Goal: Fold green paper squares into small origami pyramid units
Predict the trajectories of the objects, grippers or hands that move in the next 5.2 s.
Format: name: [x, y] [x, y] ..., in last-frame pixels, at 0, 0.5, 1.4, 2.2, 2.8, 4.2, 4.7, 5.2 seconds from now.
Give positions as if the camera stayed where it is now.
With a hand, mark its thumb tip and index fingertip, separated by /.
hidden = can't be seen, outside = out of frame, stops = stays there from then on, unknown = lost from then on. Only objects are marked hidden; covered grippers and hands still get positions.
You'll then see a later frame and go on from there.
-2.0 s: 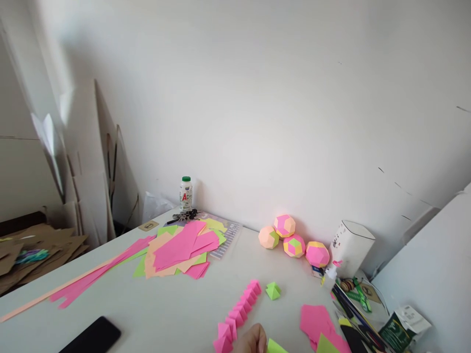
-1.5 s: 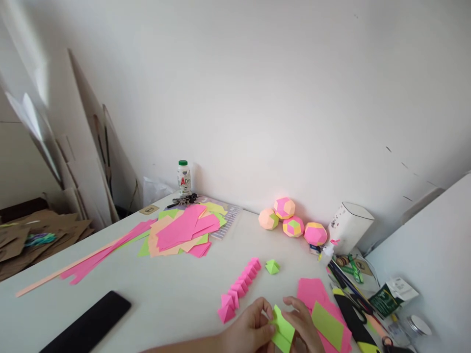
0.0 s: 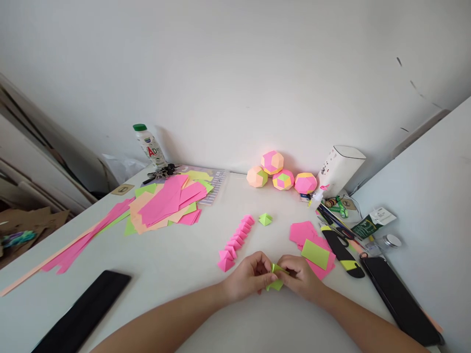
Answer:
left hand: [280, 275]/[268, 271] [275, 269]/[269, 262] [273, 273]/[280, 261] [270, 275]/[283, 269] [270, 276]/[283, 270] [275, 268]/[274, 265] [275, 267]/[270, 266] [276, 265]/[269, 269]
right hand: [275, 271]/[286, 283] [277, 271]/[284, 282] [280, 266]/[283, 275] [280, 266]/[280, 263] [279, 266]/[281, 266] [277, 267]/[270, 261] [277, 267]/[271, 268] [277, 268]/[273, 271]

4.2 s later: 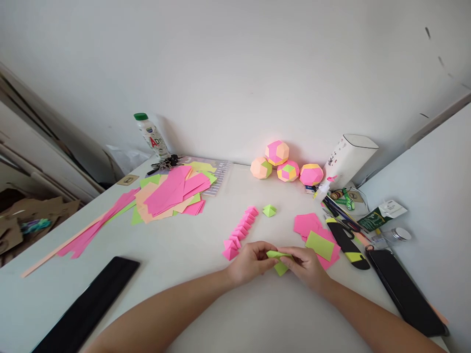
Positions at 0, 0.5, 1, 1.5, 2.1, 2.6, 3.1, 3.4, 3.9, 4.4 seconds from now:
left hand: [280, 259]/[279, 255] [280, 257]/[274, 256] [280, 256]/[273, 259] [275, 253]/[269, 256] [278, 259]/[273, 262] [274, 256]/[270, 258] [278, 258]/[274, 259] [277, 258]/[273, 259] [271, 241]/[266, 246] [275, 245]/[269, 242]
right hand: [281, 257]/[274, 252] [282, 258]/[275, 258] [282, 259]/[277, 261] [283, 257]/[278, 260] [281, 260]/[277, 264] [287, 253]/[289, 260] [282, 257]/[282, 265] [283, 257]/[287, 267] [288, 249]/[290, 257] [287, 250]/[280, 246]

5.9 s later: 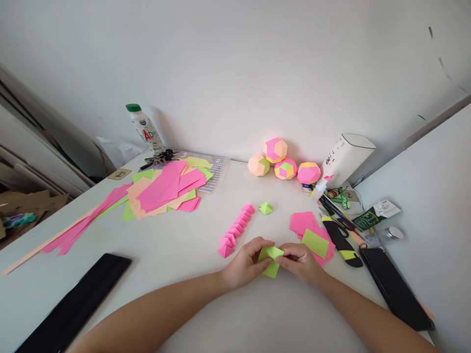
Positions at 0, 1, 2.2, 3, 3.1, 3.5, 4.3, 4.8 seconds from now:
left hand: [273, 261]/[275, 247] [273, 257]/[279, 245] [273, 262]/[282, 258] [272, 263]/[275, 273] [271, 264]/[273, 273] [270, 265]/[267, 274] [273, 261]/[277, 270] [275, 261]/[268, 275]
right hand: [277, 258]/[280, 267] [279, 256]/[283, 265] [279, 255]/[284, 261] [280, 255]/[280, 256] [280, 255]/[280, 256] [279, 254]/[281, 258] [279, 257]/[278, 258] [279, 258]/[277, 261]

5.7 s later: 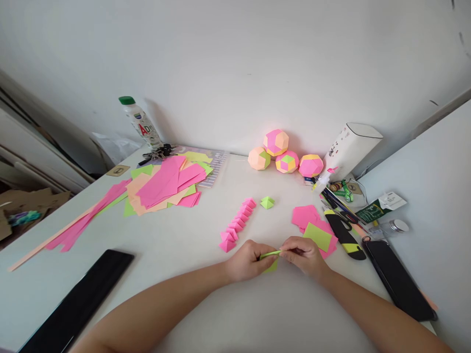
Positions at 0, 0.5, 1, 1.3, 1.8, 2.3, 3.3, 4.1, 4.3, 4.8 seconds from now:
left hand: [278, 257]/[263, 267] [278, 257]/[263, 267] [278, 256]/[261, 266] [278, 254]/[263, 265] [276, 254]/[274, 261] [276, 251]/[275, 255] [273, 248]/[271, 262] [273, 258]/[268, 259] [272, 253]/[267, 254] [276, 260]/[270, 262]
right hand: [281, 253]/[280, 254] [281, 253]/[282, 255] [283, 251]/[284, 255] [288, 244]/[284, 252] [284, 247]/[284, 252] [280, 250]/[275, 251] [280, 251]/[279, 258] [278, 255]/[278, 263] [281, 252]/[282, 260] [282, 256]/[283, 260]

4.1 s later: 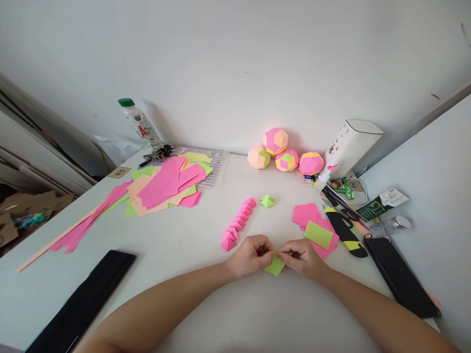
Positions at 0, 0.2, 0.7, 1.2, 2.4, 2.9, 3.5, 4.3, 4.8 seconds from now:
green paper square: [275, 265] [275, 260] [276, 264] [274, 255] [274, 250] [279, 255] [281, 236] [276, 245] [275, 246]
left hand: [274, 257]/[269, 258] [273, 251]/[267, 253] [276, 258]/[271, 260] [273, 245]/[264, 247] [272, 237]/[270, 241] [277, 252]/[277, 236] [274, 238]/[268, 229] [277, 243]/[275, 256] [277, 243]/[270, 254]
right hand: [279, 254]/[279, 261] [281, 250]/[283, 258] [282, 254]/[284, 259] [291, 238]/[293, 244] [283, 243]/[285, 252] [283, 244]/[288, 251] [285, 241]/[286, 245] [280, 256]/[276, 257] [280, 259]/[278, 254]

